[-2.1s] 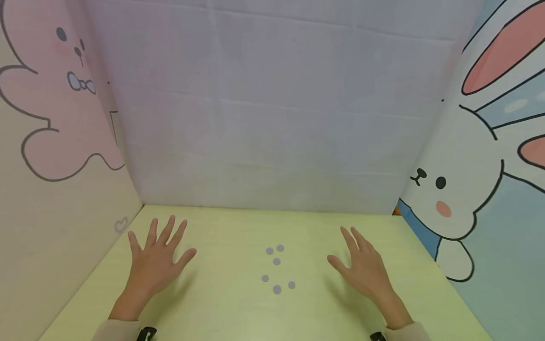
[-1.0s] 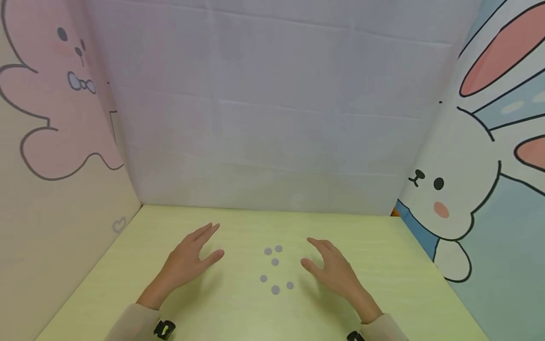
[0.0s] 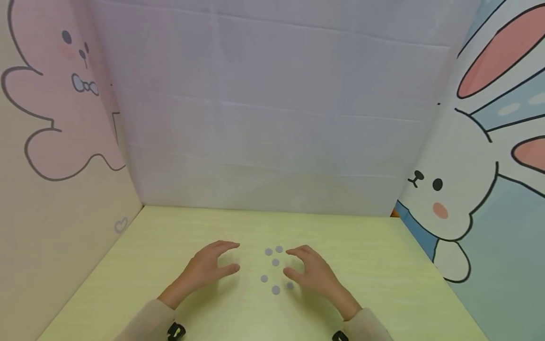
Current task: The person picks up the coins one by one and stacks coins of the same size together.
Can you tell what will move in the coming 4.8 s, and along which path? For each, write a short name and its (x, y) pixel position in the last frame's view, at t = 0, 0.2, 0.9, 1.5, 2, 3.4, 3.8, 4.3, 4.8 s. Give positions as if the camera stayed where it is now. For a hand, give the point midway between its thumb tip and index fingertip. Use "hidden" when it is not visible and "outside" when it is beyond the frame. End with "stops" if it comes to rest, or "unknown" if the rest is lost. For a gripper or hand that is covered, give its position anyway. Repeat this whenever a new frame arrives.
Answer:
left hand: (238, 256) (241, 260) (246, 271) (251, 276) (256, 278) (259, 279) (259, 279) (258, 283) (253, 286)
right hand: (284, 261) (281, 265) (274, 275) (270, 278) (268, 280) (264, 278) (262, 278) (260, 282) (256, 285)

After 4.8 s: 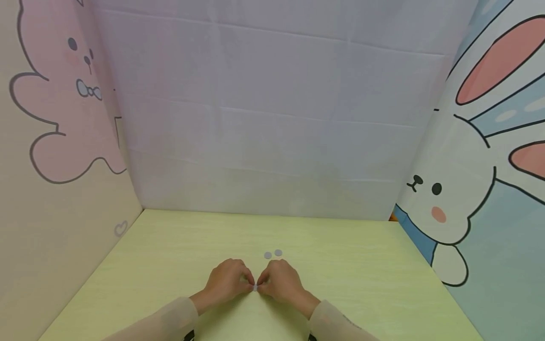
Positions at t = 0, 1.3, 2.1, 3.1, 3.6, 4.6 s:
small silver coin: (255, 287) (243, 294) (239, 300) (231, 298) stops
left hand: (253, 288) (241, 293) (236, 300) (228, 298) stops
right hand: (255, 287) (243, 294) (238, 300) (231, 298) (230, 297) (272, 261)

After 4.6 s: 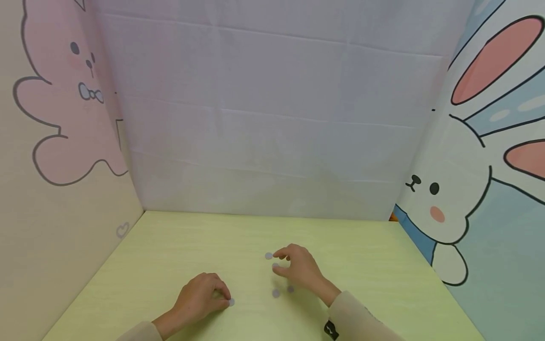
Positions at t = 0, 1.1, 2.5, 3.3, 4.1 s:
right hand: (272, 263) (280, 265) (287, 288) stops

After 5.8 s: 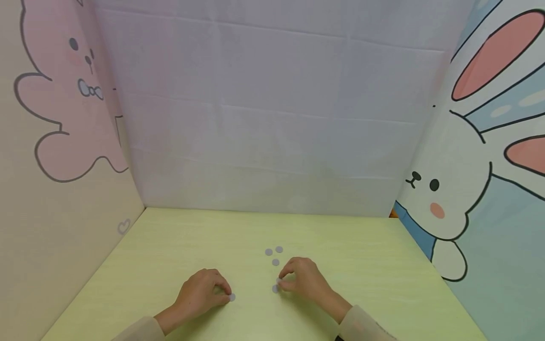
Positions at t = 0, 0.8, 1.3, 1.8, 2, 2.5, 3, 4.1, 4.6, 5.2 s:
small silver coin: (279, 281) (264, 286) (258, 287) (251, 289) (249, 289) (245, 291) (240, 293) (233, 296) stops
right hand: (277, 281) (263, 287) (256, 288) (250, 289) (248, 289) (244, 291) (240, 293) (233, 298) (230, 299) (235, 299)

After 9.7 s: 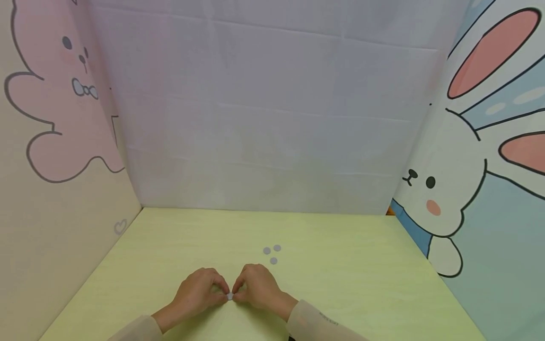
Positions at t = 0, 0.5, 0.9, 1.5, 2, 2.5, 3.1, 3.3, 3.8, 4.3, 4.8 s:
right hand: (231, 297) (233, 298) (238, 289) (254, 269) (269, 264) (273, 266) (275, 279) (276, 283) (275, 288) stops

